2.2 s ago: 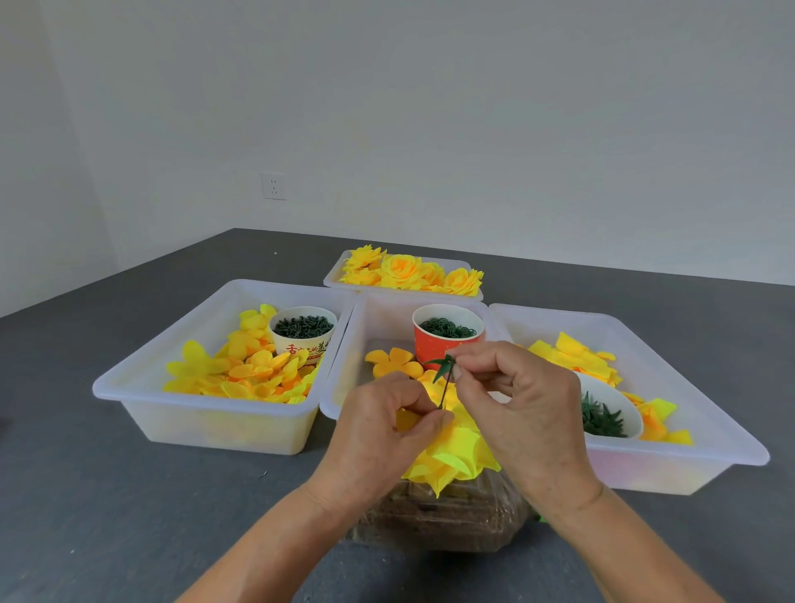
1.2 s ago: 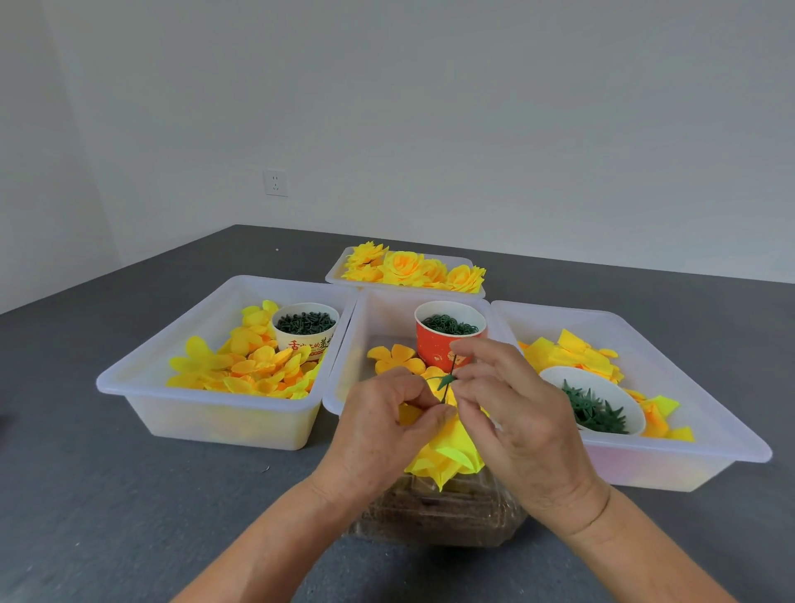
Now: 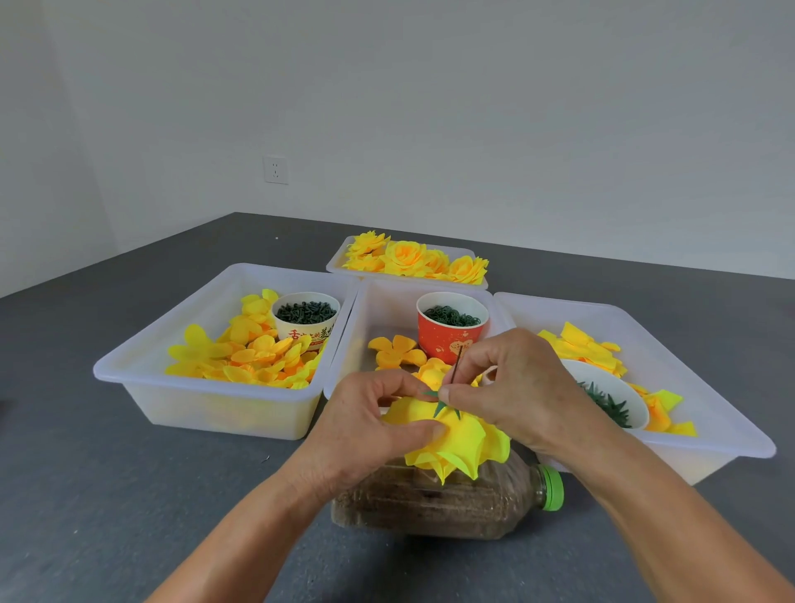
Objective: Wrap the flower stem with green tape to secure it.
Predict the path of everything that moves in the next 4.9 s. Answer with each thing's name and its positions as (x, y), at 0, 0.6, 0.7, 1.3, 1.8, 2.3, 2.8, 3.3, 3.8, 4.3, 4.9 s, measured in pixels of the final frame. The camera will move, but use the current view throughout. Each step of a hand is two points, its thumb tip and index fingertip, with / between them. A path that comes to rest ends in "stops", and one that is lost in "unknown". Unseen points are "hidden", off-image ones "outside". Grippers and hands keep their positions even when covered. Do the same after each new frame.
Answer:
yellow artificial rose: (452, 435) (450, 434) (451, 434) (449, 434) (449, 438) (449, 437) (443, 441) (443, 440) (443, 439) (438, 441) (432, 442)
green star-shaped plastic calyx: (441, 402) (440, 403) (441, 404) (443, 404) (443, 406) (446, 406) (443, 405) (443, 406) (441, 408) (436, 418) (432, 421)
left hand: (444, 427)/(440, 402) (446, 430)/(434, 399) (448, 430)/(434, 401) (439, 391)/(444, 395) (438, 397)/(445, 398) (444, 406)/(445, 401) (441, 410)/(442, 410) (438, 411)/(440, 416) (433, 404)/(446, 400) (460, 388)/(458, 388) (457, 386)/(457, 391)
right hand: (437, 390)/(443, 399) (431, 396)/(444, 399) (432, 395)/(442, 398) (436, 399)/(443, 397) (438, 409)/(445, 406) (438, 408)/(450, 409) (440, 414)/(443, 415) (442, 412)/(441, 413) (439, 413)/(440, 412) (432, 404)/(447, 421) (425, 401)/(439, 412)

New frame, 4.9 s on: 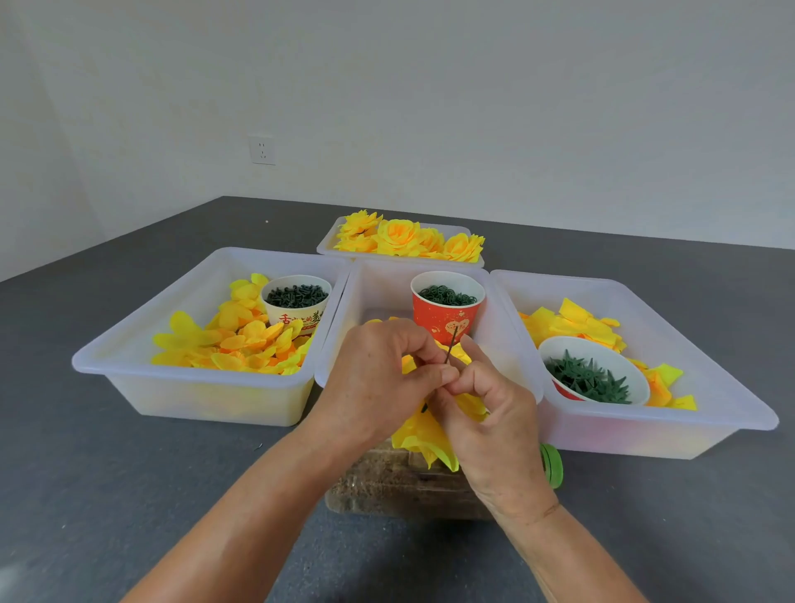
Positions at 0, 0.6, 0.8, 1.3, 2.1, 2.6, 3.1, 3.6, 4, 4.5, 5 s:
green star-shaped plastic calyx: (426, 404) (431, 396) (429, 398) hidden hidden (429, 408) (431, 402) hidden hidden hidden (437, 390)
left hand: (452, 367)/(452, 372) (457, 370)/(452, 371) (459, 369)/(450, 369) (460, 374)/(450, 376) (458, 366)/(444, 375) (460, 365)/(441, 373) (460, 355)/(440, 376) (454, 366)/(447, 373) (453, 367)/(445, 372) (448, 372)/(449, 377) (435, 376)/(437, 377)
right hand: (419, 383)/(434, 394) (424, 395)/(424, 385) (430, 397)/(426, 382) (423, 393)/(427, 396) (418, 382)/(435, 403) (418, 391)/(432, 411) (423, 385)/(428, 392) (425, 381)/(429, 403) (416, 387)/(432, 408) (424, 388)/(435, 407) (436, 396)/(438, 406)

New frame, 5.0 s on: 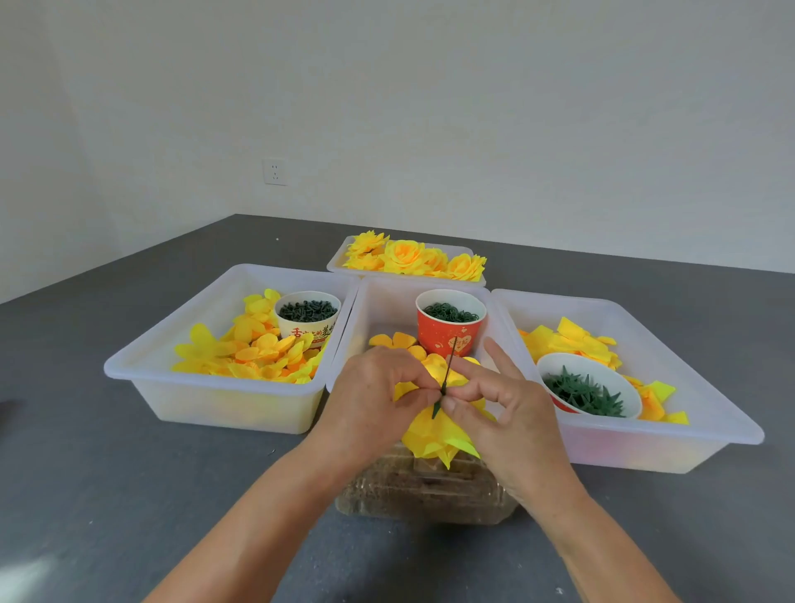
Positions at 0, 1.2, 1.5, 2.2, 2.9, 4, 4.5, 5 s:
yellow artificial rose: (439, 426) (435, 418) (432, 417) (431, 413) (434, 398) (441, 371) (442, 371) (479, 287)
green star-shaped plastic calyx: (440, 399) (438, 401) (435, 399) (434, 397) (440, 375) (447, 348) (447, 350) hidden
left hand: (438, 386)/(440, 387) (371, 427)/(380, 426) (420, 435)/(406, 427) (423, 440)/(402, 420) (434, 441)/(417, 414) (448, 448)/(432, 424) (442, 402)/(438, 411) (440, 402)/(440, 413)
right hand: (439, 405)/(441, 413) (432, 381)/(436, 390) (431, 390)/(434, 393) (431, 385)/(431, 392) (436, 364)/(438, 369) (442, 340)/(445, 340) (443, 338)/(444, 339) (489, 262)/(493, 263)

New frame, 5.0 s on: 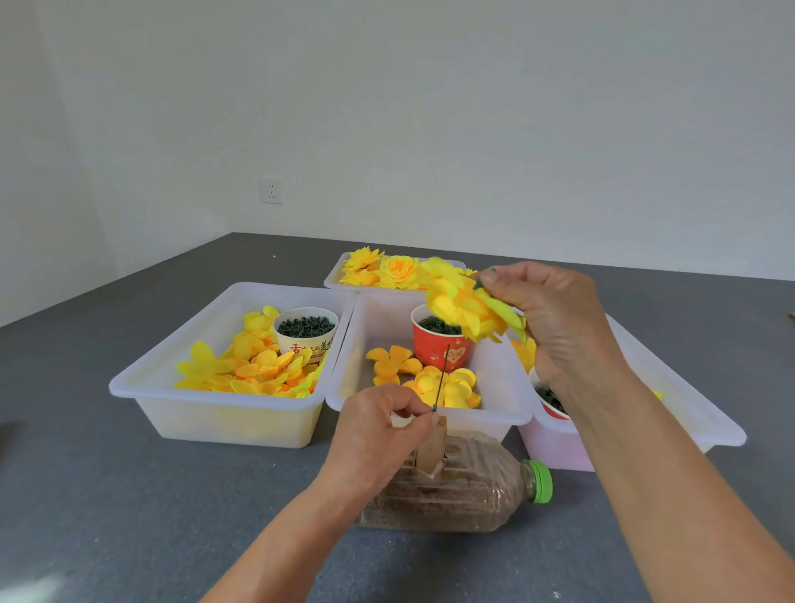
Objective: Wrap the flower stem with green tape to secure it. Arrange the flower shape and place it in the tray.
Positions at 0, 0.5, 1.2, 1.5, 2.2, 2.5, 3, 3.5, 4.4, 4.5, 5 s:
yellow artificial rose: (468, 302) (503, 300) (446, 292) (427, 293) (418, 280) (411, 302) (416, 293) (414, 302) (414, 303) (415, 302) (411, 313)
left hand: (435, 412)/(436, 422) (434, 412)/(441, 416) (419, 304)/(422, 308) (403, 284)/(408, 283) (375, 270)/(388, 285) (381, 300)/(389, 295) (372, 266)/(380, 284) (387, 294)/(393, 299) (384, 304)/(385, 297) (383, 289)/(385, 292) (383, 299)/(385, 301)
right hand: (477, 278)/(481, 279) (501, 313)/(505, 315) (442, 311)/(439, 310) (427, 315)/(426, 306) (415, 295)/(410, 292) (410, 312)/(405, 305) (416, 306)/(414, 292) (412, 313)/(409, 308) (419, 311)/(412, 308) (419, 308)/(414, 306) (414, 319)/(411, 321)

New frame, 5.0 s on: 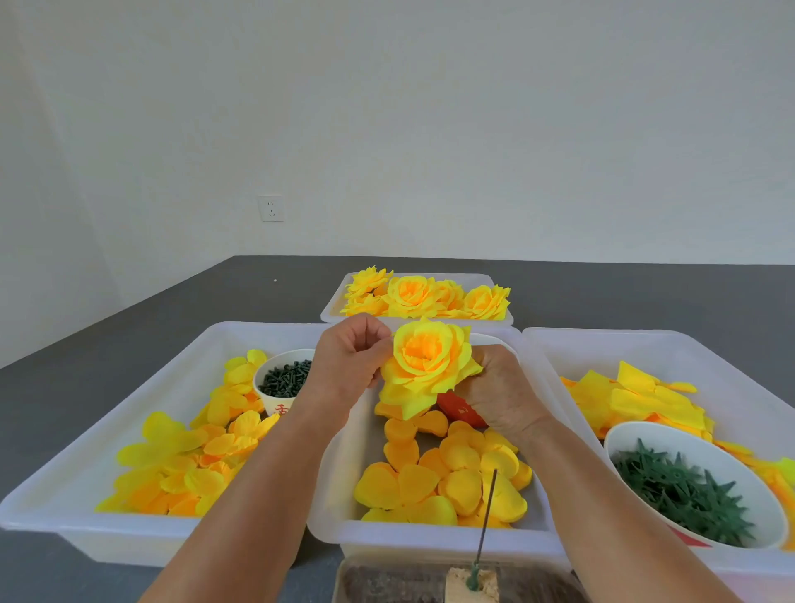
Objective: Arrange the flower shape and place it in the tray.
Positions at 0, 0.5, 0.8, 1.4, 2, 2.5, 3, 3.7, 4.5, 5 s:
yellow artificial rose: (427, 362) (435, 353) (451, 329) (446, 335) (441, 347) (439, 345) (429, 347) (436, 342) (442, 336) (446, 330)
left hand: (388, 344)/(390, 349) (394, 340)/(392, 324) (383, 321)/(383, 313) (415, 342)/(407, 365) (407, 340)/(409, 351) (395, 340)/(393, 348) (392, 337)/(397, 342) (396, 328)/(399, 320) (408, 338)/(406, 350) (380, 314)/(403, 326)
right hand: (432, 369)/(428, 372) (435, 365)/(434, 366) (440, 350)/(447, 344) (449, 348)/(446, 347) (445, 354)/(447, 363) (444, 357)/(451, 366) (423, 370)/(419, 357) (430, 362)/(427, 353) (444, 351)/(438, 346) (439, 348)/(442, 341)

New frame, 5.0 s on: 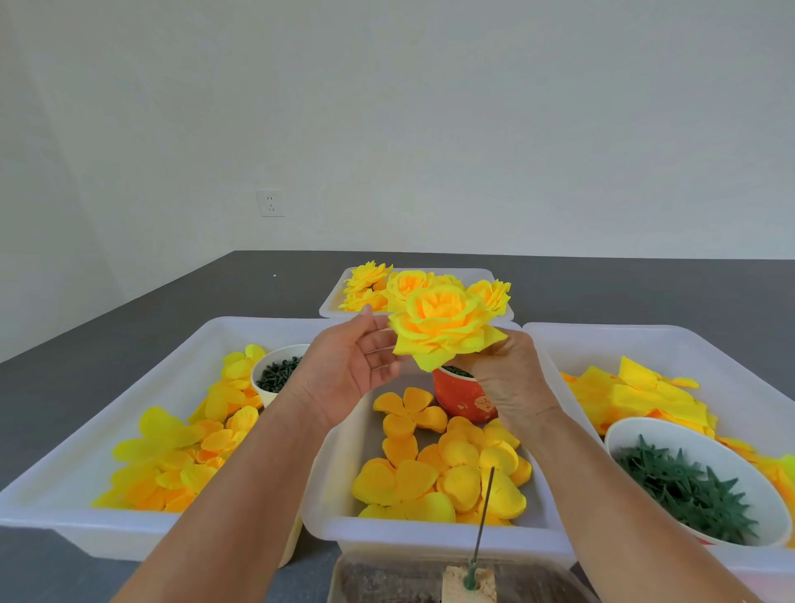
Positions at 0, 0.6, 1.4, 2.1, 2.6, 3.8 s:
yellow artificial rose: (445, 324) (434, 331) (431, 347) (428, 352) (442, 333) (437, 345)
left hand: (378, 309)/(401, 321) (394, 334)/(398, 338) (396, 350)/(396, 342) (386, 337)/(394, 326) (386, 321)/(393, 333) (401, 358)/(403, 349)
right hand: (438, 343)/(441, 336) (435, 348)/(437, 347) (425, 368)/(426, 357) (430, 360)/(430, 365) (439, 349)/(442, 348) (451, 346)/(449, 356)

